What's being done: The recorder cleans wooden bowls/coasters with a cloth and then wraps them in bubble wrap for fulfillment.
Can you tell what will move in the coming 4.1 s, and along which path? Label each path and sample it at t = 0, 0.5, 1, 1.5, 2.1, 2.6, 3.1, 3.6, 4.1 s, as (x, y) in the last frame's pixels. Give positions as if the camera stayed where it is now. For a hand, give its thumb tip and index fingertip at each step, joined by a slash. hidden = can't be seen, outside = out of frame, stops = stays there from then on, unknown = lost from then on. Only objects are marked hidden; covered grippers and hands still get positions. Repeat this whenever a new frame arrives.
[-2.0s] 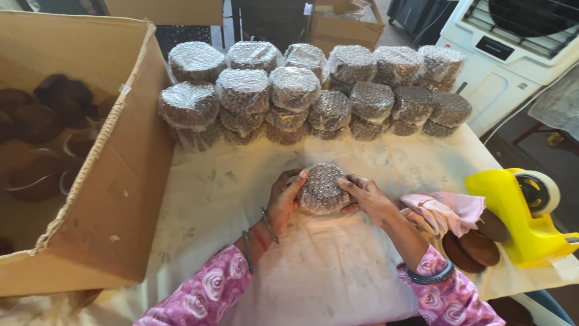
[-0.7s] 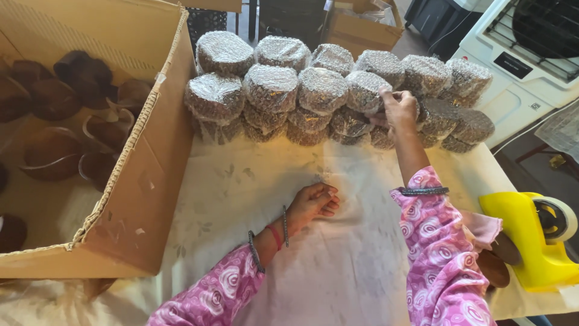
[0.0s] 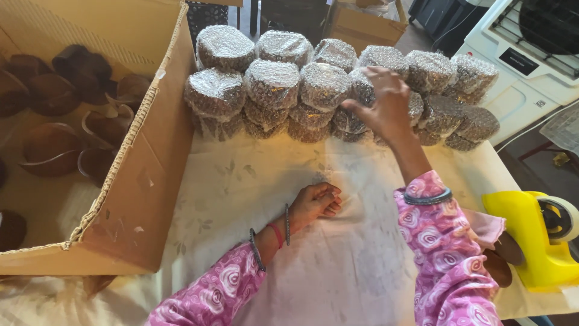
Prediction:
pink cloth: (481, 228) (481, 228) (481, 228) (481, 228) (481, 228) (479, 231) (461, 206) (414, 195) (489, 213)
left hand: (334, 195)/(340, 194) (336, 195)/(342, 195) (335, 197)/(340, 195) (336, 196)/(342, 196) (334, 197)/(339, 196) (343, 210)/(345, 203) (370, 255)/(370, 250) (358, 249)/(365, 245) (361, 249)/(366, 245)
right hand: (340, 105)/(364, 69) (330, 108)/(320, 77) (348, 115)/(348, 76) (360, 108)/(371, 78) (416, 192)/(424, 167) (431, 243)/(431, 219) (413, 204)/(414, 182) (367, 213)/(363, 197) (444, 222)/(442, 205)

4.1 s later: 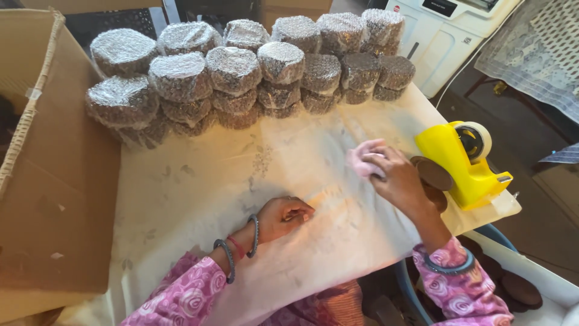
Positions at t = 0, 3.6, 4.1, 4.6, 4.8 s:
pink cloth: (366, 158) (311, 136) (302, 132) (314, 138) (320, 143)
right hand: (370, 174)/(365, 159) (316, 165)/(322, 139) (315, 176)/(307, 141) (316, 159)/(308, 138) (316, 158)/(309, 137)

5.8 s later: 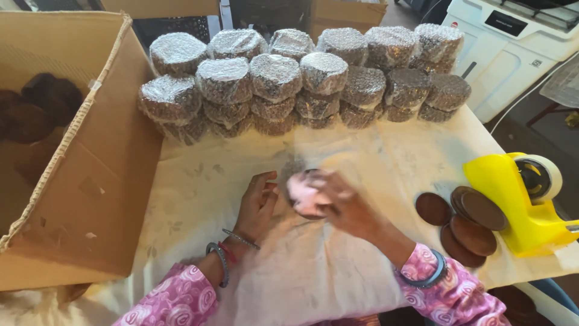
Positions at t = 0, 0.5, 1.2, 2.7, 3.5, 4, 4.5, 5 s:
pink cloth: (306, 192) (319, 182) (346, 158) (328, 199) (322, 200) (332, 174) (335, 177) (337, 183)
dark wooden bowl: (308, 197) (318, 197) (331, 177) (325, 174) (320, 176) (319, 188) (321, 183) (324, 176)
left hand: (277, 192)/(276, 176) (316, 215)/(302, 168) (338, 199)/(308, 147) (318, 171)/(325, 146) (315, 164)/(329, 155) (314, 167)/(332, 165) (320, 171)/(320, 147) (317, 167)/(319, 146)
right hand: (321, 201)/(315, 181) (323, 187)/(320, 177) (336, 169)/(334, 159) (336, 197)/(323, 176) (333, 202)/(324, 200) (340, 188)/(328, 163) (341, 187)/(337, 162) (327, 194)/(325, 182)

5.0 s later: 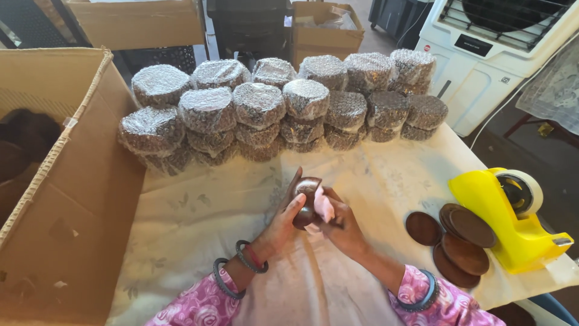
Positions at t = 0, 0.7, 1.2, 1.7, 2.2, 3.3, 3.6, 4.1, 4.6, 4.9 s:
pink cloth: (322, 207) (312, 232) (332, 193) (340, 187) (336, 192) (346, 196) (343, 191) (303, 185) (303, 208) (317, 183)
dark wooden bowl: (308, 201) (309, 202) (298, 194) (316, 194) (310, 188) (299, 186) (305, 195) (309, 203) (308, 190) (315, 203)
left hand: (300, 193)/(302, 170) (305, 195)/(308, 172) (274, 180)/(297, 175) (291, 186)/(292, 193) (288, 193)/(315, 190) (303, 194)/(311, 195) (318, 214)/(323, 205) (318, 224)/(326, 217) (303, 197)/(314, 196) (311, 206)/(323, 204)
right hand: (312, 219)/(309, 206) (313, 230)/(309, 216) (331, 200)/(329, 188) (336, 199)/(337, 176) (329, 195)/(340, 173) (341, 201)/(344, 186) (343, 198)/(348, 183) (301, 187)/(299, 175) (310, 230)/(300, 203) (315, 191)/(308, 169)

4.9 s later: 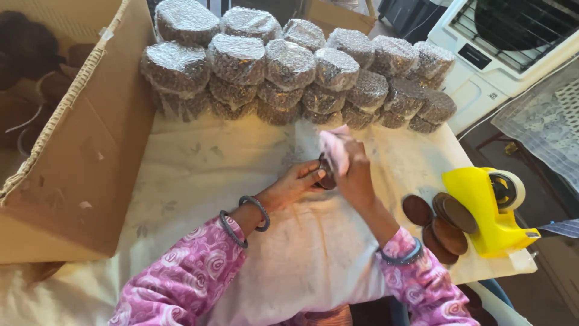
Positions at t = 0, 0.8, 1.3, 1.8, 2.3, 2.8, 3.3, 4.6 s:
pink cloth: (335, 149) (325, 156) (327, 157) (340, 147) (330, 152) (330, 155) (335, 151) (338, 151)
dark wooden bowl: (327, 170) (315, 166) (317, 174) (327, 170) (319, 172) (311, 170) (315, 174) (321, 174)
left hand: (323, 172)/(333, 172) (323, 193)/(322, 184) (324, 197)/(324, 185) (306, 195)/(315, 193) (311, 192)/(321, 186) (318, 193)/(320, 178) (318, 198)/(322, 184) (313, 195)/(312, 189)
right hand: (331, 157)/(329, 135) (323, 164)/(322, 144) (326, 159)/(323, 143) (341, 148)/(333, 139) (323, 161)/(323, 145) (328, 161)/(327, 140) (331, 153)/(331, 139) (334, 155)/(326, 149)

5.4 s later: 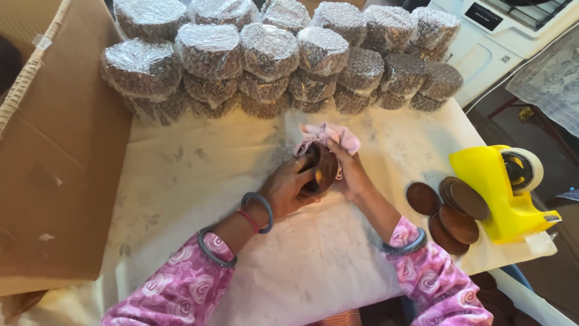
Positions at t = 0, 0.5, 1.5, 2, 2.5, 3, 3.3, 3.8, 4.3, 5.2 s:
pink cloth: (333, 140) (323, 147) (329, 145) (319, 149) (303, 152) (314, 159) (312, 169) (308, 153) (330, 142) (328, 140)
dark wooden bowl: (318, 168) (306, 165) (303, 161) (303, 165) (280, 144) (286, 144) (285, 144) (295, 166) (305, 162) (302, 158)
left hand: (316, 199)/(320, 170) (316, 194)/(311, 180) (307, 190)/(312, 171) (314, 185)/(310, 178) (278, 139)/(288, 138) (278, 141)/(289, 135) (281, 144)/(291, 139) (313, 182)/(313, 173) (316, 186)/(317, 173) (315, 180)/(315, 166)
right hand: (329, 141)/(321, 128) (318, 159)/(316, 136) (327, 145)/(317, 132) (312, 166)/(312, 137) (298, 176)/(307, 143) (319, 167)/(317, 155) (317, 179)/(316, 165) (314, 170)/(308, 149) (329, 147)/(325, 131) (324, 150)/(321, 133)

